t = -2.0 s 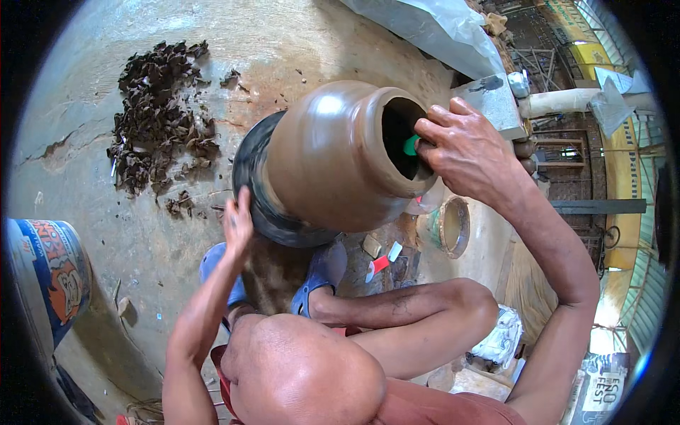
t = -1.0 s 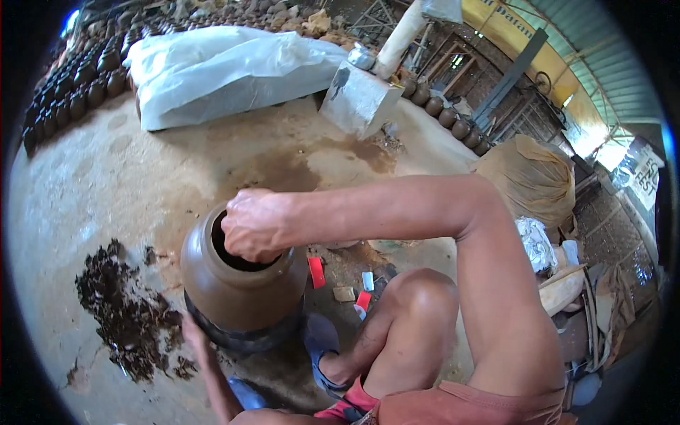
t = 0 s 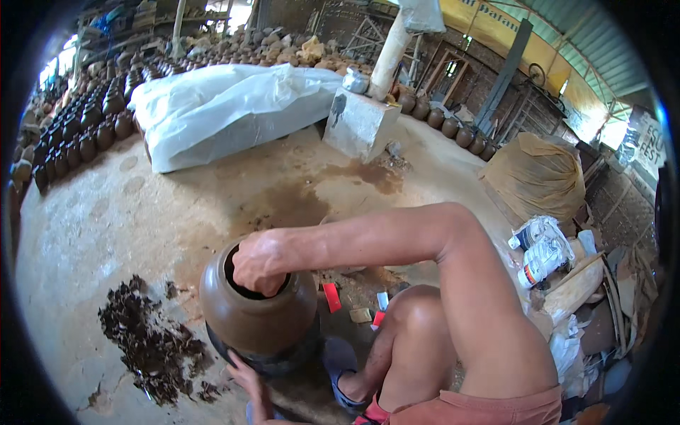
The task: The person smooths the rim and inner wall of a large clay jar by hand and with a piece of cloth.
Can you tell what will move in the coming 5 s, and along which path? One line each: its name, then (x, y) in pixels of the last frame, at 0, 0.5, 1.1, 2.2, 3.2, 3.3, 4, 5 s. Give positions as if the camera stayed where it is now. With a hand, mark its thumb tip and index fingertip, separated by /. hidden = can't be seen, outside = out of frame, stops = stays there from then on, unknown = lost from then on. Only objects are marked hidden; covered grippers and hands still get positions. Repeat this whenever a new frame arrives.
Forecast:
large brown clay jar: (258, 297) (246, 297) (258, 299) (258, 295) (246, 306) (248, 306) (253, 309) (260, 291)
black pottery wheel: (262, 348) (252, 343) (269, 347) (274, 346) (271, 348) (271, 348) (280, 348) (270, 343)
left hand: (229, 353)/(233, 356) (241, 357)/(237, 358) (276, 365)/(292, 372) (213, 342)/(225, 345) (258, 360)/(274, 359) (268, 363)/(286, 365) (224, 353)/(236, 351) (275, 361)/(287, 368)
right hand: (266, 283)/(262, 281) (253, 277)/(249, 276) (268, 283)/(263, 281) (266, 272)/(266, 269) (262, 276)/(259, 276) (263, 276)/(260, 276) (255, 278)/(256, 278) (274, 276)/(273, 275)

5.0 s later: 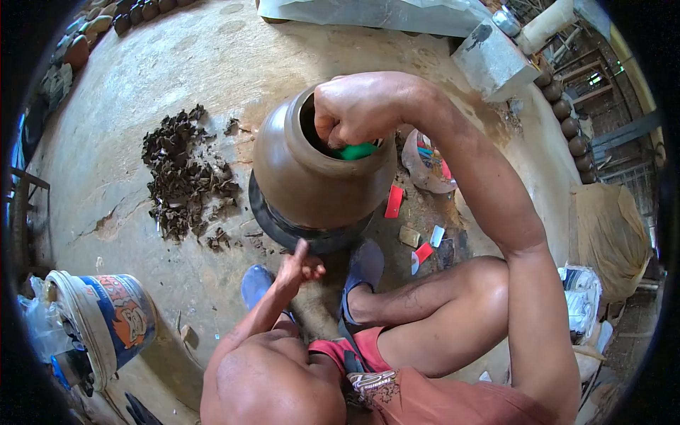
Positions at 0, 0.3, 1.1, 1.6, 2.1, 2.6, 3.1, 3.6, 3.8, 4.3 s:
large brown clay jar: (324, 161) (344, 158) (340, 159) (351, 159) (349, 162) (353, 162) (351, 161) (334, 163) (349, 162) (344, 163)
green plastic scraper: (357, 151) (356, 104) hidden hidden hidden hidden (387, 158) (367, 155) (382, 153) (375, 156)
left hand: (301, 237)/(308, 251) (266, 216)/(268, 222) (297, 224)/(302, 237) (312, 240)/(317, 254) (313, 231)/(313, 240) (298, 226)/(307, 236) (275, 212)/(283, 222) (263, 208)/(273, 216) (303, 237)/(310, 249) (302, 234)/(309, 245)
right hand: (353, 142)/(352, 142) (373, 101)/(354, 93) (373, 128)/(377, 126) (370, 138)/(367, 133) (383, 142)/(385, 139) (374, 153)/(370, 150) (365, 150)/(357, 149) (355, 146)/(351, 148) (361, 147)/(357, 149) (363, 150)/(357, 151)

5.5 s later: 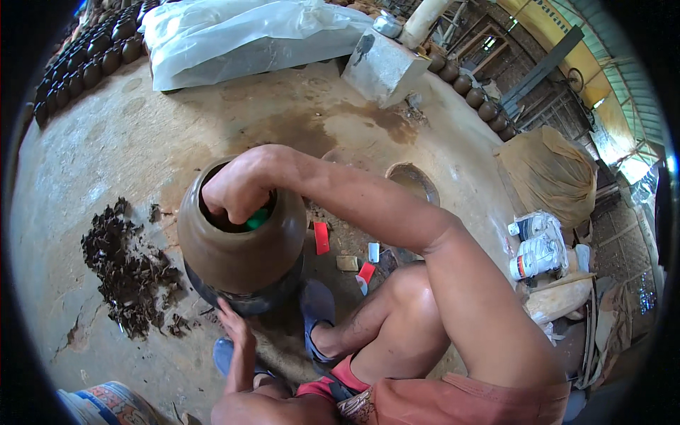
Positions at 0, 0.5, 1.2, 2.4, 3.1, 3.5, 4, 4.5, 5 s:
black pottery wheel: (245, 287) (244, 287) (247, 276) (248, 270) (244, 277) (248, 283) (252, 300) (260, 266) (260, 266)
green plastic scraper: (256, 219) (252, 218) (236, 226) (180, 202) (213, 234) (222, 234) (298, 147) (375, 309) (375, 309)
left hand: (223, 297)/(234, 298) (242, 306)/(259, 310) (200, 284)/(214, 286) (251, 302)/(262, 311) (212, 293)/(226, 298) (213, 293)/(222, 297) (199, 294)/(205, 294) (191, 317)/(196, 317) (148, 301)/(147, 304)
right hand: (247, 210)/(241, 215) (243, 212)/(237, 216) (246, 216)/(244, 215) (259, 159)/(239, 159) (268, 197)/(265, 195) (257, 203)/(254, 205) (323, 129)/(315, 126) (361, 284)/(358, 283) (372, 256)/(377, 256)

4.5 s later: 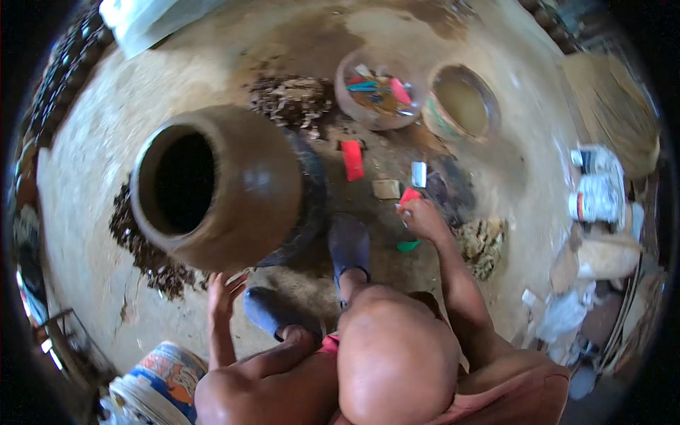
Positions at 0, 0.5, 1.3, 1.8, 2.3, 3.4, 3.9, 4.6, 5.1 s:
large brown clay jar: (217, 188) (217, 188) (217, 188) (223, 191) (234, 190) (227, 190) (233, 185) (248, 184) (242, 184)
black pottery wheel: (292, 202) (292, 202) (292, 202) (326, 181) hidden hidden hidden hidden hidden
white plastic scraper: (419, 174) (420, 176) (358, 144) (241, 99) (228, 120) (221, 148) (218, 156) (213, 168) (221, 163)
left hand: (219, 268)/(227, 264) (171, 268)/(174, 268) (212, 260)/(216, 259) (221, 252)/(226, 248) (264, 259)/(271, 251) (254, 253)/(257, 244) (252, 250)/(258, 241) (304, 250)/(311, 244) (300, 252)/(306, 246)
right hand: (407, 214)/(403, 212) (422, 179)/(428, 179) (392, 105)/(390, 107) (281, 99)/(258, 87) (270, 119)/(235, 110) (279, 145)/(241, 132) (283, 156)/(245, 138) (287, 160)/(239, 144) (291, 163)/(244, 144)

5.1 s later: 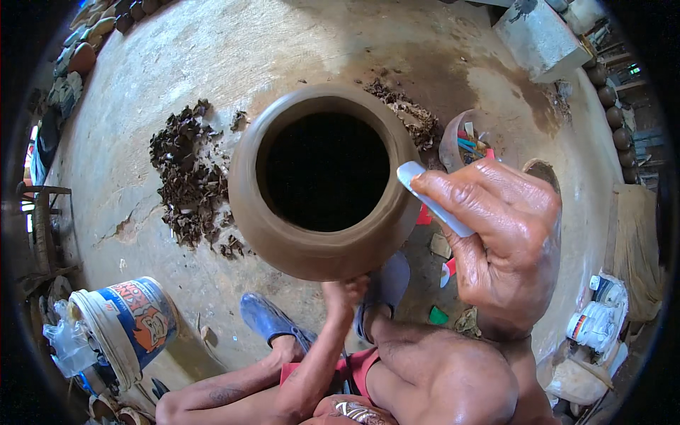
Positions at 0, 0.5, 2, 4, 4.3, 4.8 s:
large brown clay jar: (324, 183) (322, 183) (285, 178) (305, 170) (304, 173) (275, 175)
black pottery wheel: hidden hidden (356, 249) hidden hidden (372, 198)
white plastic scraper: (431, 198) (440, 210) (487, 238) (458, 296) (482, 317) (552, 307)
left hand: (331, 265)/(337, 261) (308, 255)/(314, 247) (300, 251)/(313, 249) (302, 236)/(311, 232) (343, 255)/(346, 253) (283, 231)/(280, 221)
right hand: (443, 213)/(421, 174) (442, 223)/(425, 187) (423, 220)/(416, 188) (398, 251)/(408, 211) (382, 270)/(392, 223) (414, 277)/(422, 241)

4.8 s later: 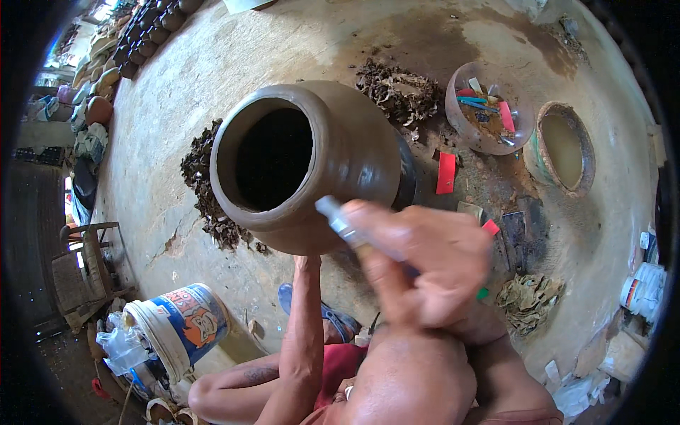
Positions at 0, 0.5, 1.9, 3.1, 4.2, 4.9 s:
large brown clay jar: (305, 168) (295, 164) (281, 169) (336, 165) (370, 163) (376, 171)
black pottery wheel: (405, 175) (386, 188) (373, 189) (425, 201) (303, 224) hidden
white plastic scraper: (348, 225) (512, 199) stops
small folded tan cloth: (469, 210) (469, 210) (491, 197) (592, 149) (241, 109) (254, 104)
left hand: (316, 218)/(315, 209) (305, 230)/(298, 218) (303, 234)/(295, 220) (298, 213)/(296, 206) (358, 244)/(367, 243) (376, 252)/(380, 250)
right hand: (380, 236)/(370, 195) (507, 196)/(509, 192) (492, 205)/(491, 199) (589, 149)/(595, 141) (328, 99)/(284, 89) (351, 106)/(309, 89)

